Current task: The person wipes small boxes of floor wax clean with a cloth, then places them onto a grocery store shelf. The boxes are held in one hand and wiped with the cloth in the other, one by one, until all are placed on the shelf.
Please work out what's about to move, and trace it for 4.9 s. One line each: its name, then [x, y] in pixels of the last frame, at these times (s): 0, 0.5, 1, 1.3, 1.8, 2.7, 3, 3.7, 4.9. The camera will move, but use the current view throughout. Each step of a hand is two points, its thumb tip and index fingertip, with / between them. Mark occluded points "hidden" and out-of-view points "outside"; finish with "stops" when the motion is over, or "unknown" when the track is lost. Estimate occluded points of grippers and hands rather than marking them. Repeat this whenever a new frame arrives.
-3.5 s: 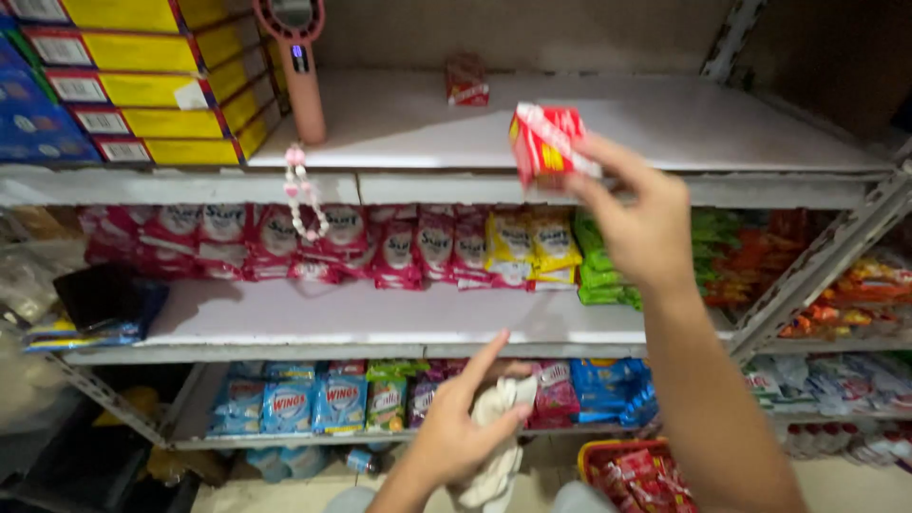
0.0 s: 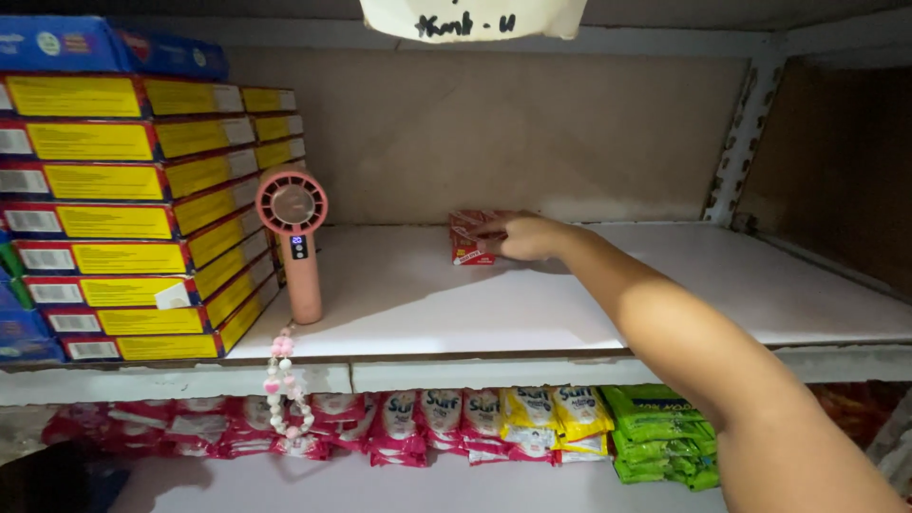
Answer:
right hand: [475, 247]/[474, 233] [489, 216]/[491, 192] [761, 504]/[746, 493] outside outside outside outside outside outside

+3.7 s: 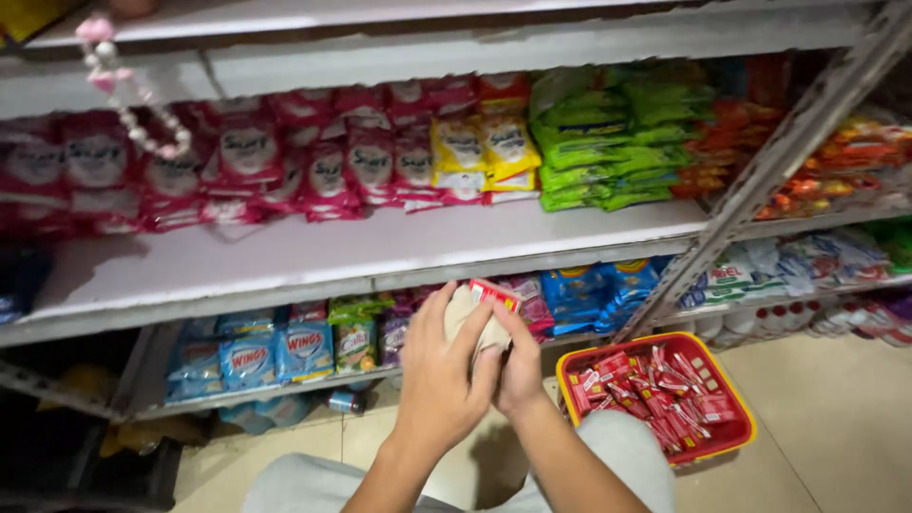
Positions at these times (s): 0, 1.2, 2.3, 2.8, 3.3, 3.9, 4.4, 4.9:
red floor wax box: [493, 301] [510, 311] [496, 322] [506, 327] [514, 332] [517, 331] [503, 327] [523, 311]
off-white cloth: [473, 325] [478, 308] [457, 325] [469, 325] [479, 326] [483, 327] [488, 336] [468, 329]
left hand: [494, 359]/[487, 305] [508, 332]/[494, 282] [475, 345]/[459, 300] [485, 349]/[475, 298] [493, 354]/[485, 301] [497, 354]/[492, 300] [505, 364]/[497, 309] [483, 353]/[476, 304]
right hand: [503, 312]/[471, 300] [543, 280]/[489, 268] [527, 294]/[486, 289] [531, 297]/[491, 291] [536, 302]/[497, 297] [541, 301]/[501, 296] [529, 306]/[490, 300] [561, 283]/[523, 275]

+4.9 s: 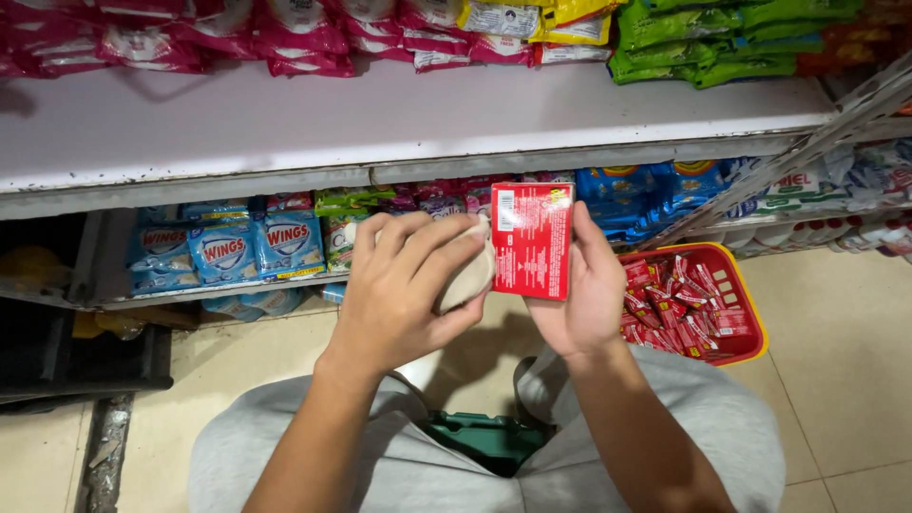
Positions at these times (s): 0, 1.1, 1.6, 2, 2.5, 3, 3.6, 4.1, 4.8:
red floor wax box: [532, 241] [531, 243] [517, 244] [499, 239] [516, 242] [501, 245] [489, 246] [503, 250] [501, 266]
off-white cloth: [462, 266] [476, 281] [475, 271] [496, 295] [483, 293] [495, 302] [492, 309] [485, 304] [470, 269]
left hand: [480, 296]/[475, 235] [499, 321]/[498, 253] [492, 306]/[492, 239] [511, 332]/[515, 263] [496, 328]/[503, 260] [511, 327]/[512, 266] [509, 336]/[514, 277] [500, 332]/[505, 270] [490, 305]/[487, 237]
right hand: [584, 206]/[535, 194] [581, 213]/[532, 205] [563, 210]/[510, 204] [548, 217]/[496, 218] [560, 208]/[504, 209] [540, 217]/[493, 221] [532, 222]/[479, 239] [523, 219]/[493, 194] [513, 227]/[499, 196]

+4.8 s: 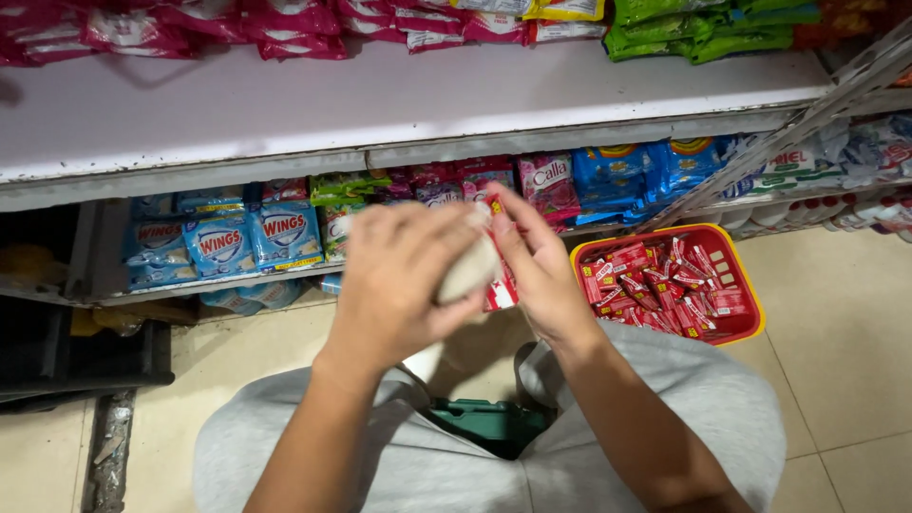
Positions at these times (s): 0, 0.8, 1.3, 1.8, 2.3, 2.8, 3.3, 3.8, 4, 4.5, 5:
red floor wax box: [496, 256] [515, 230] [501, 246] [498, 238] [490, 262] [484, 244] [479, 241] [492, 242] [481, 250] [508, 253] [497, 248]
off-white cloth: [465, 259] [490, 292] [491, 303] [486, 291] [456, 276] [483, 295] [485, 290] [475, 288] [453, 263] [482, 298] [472, 294]
left hand: [485, 296]/[481, 227] [504, 325]/[516, 264] [507, 340]/[518, 280] [501, 319]/[502, 256] [476, 303]/[467, 244] [498, 325]/[499, 267] [501, 325]/[499, 269] [498, 311]/[493, 258] [477, 275]/[456, 231] [504, 329]/[489, 274] [495, 317]/[479, 267]
right hand: [508, 217]/[494, 186] [531, 205]/[518, 169] [531, 210]/[490, 185] [532, 200]/[486, 176] [511, 223]/[464, 209] [518, 217]/[473, 199] [509, 222]/[462, 210] [535, 204]/[473, 181] [495, 237]/[492, 178] [534, 227]/[527, 172] [513, 234]/[509, 174]

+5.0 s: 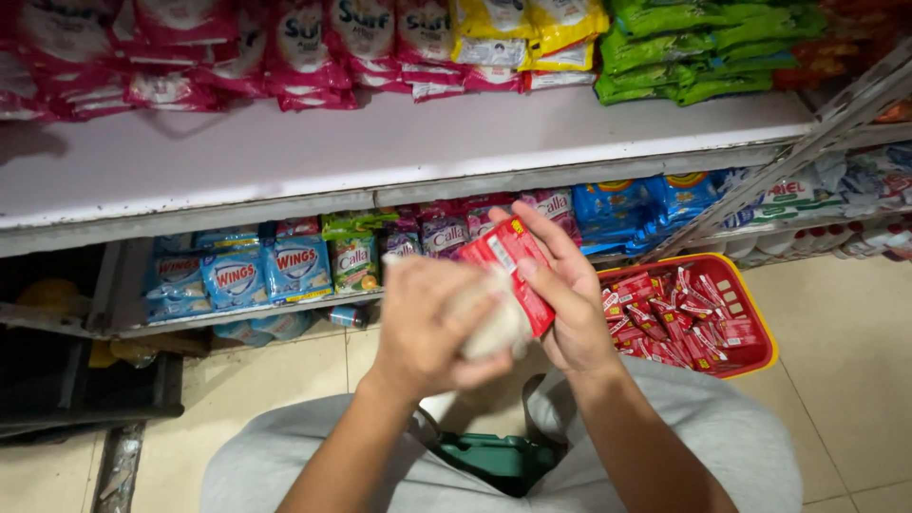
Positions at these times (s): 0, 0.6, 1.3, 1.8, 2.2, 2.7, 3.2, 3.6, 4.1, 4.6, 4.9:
red floor wax box: [512, 275] [508, 282] [494, 254] [501, 255] [514, 275] [501, 273] [499, 259] [497, 262] [503, 256] [498, 276] [512, 308]
off-white cloth: [487, 319] [446, 287] [479, 302] [471, 302] [423, 276] [474, 300] [504, 322] [448, 291] [444, 285] [429, 278] [461, 312]
left hand: [510, 342]/[494, 294] [468, 299]/[447, 255] [500, 308]/[476, 269] [485, 304]/[463, 269] [443, 261]/[420, 239] [501, 311]/[473, 269] [515, 327]/[488, 293] [471, 284]/[440, 256] [470, 284]/[440, 252] [464, 281]/[438, 252] [489, 317]/[465, 279]
right hand: [527, 262]/[523, 205] [493, 311]/[509, 228] [517, 289]/[501, 253] [512, 289]/[496, 254] [506, 292]/[529, 248] [486, 299]/[531, 248] [488, 302]/[509, 268] [492, 306]/[513, 264] [483, 308]/[539, 241] [494, 338]/[536, 257] [483, 354]/[518, 248]

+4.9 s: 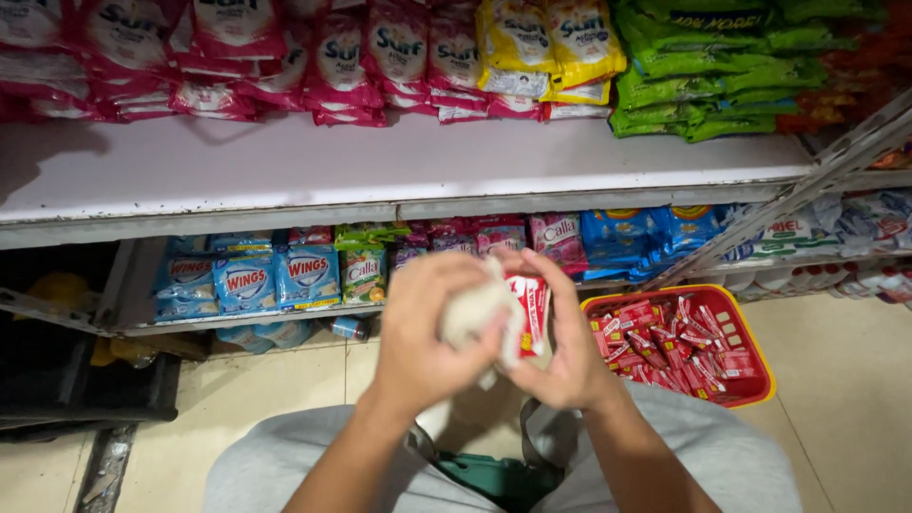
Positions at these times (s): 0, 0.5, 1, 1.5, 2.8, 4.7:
red floor wax box: [524, 312] [525, 302] [531, 314] [536, 278] [542, 233] outside
off-white cloth: [477, 313] [465, 304] [474, 311] [469, 348] [486, 323] [457, 332]
left hand: [503, 319]/[482, 281] [489, 310]/[468, 272] [497, 353]/[496, 304] [492, 341]/[476, 282] [516, 325]/[494, 220] [423, 322]/[446, 322]
right hand: [495, 357]/[531, 254] [510, 351]/[531, 248] [521, 365]/[513, 263] [564, 328]/[594, 231] [547, 304]/[578, 241] outside

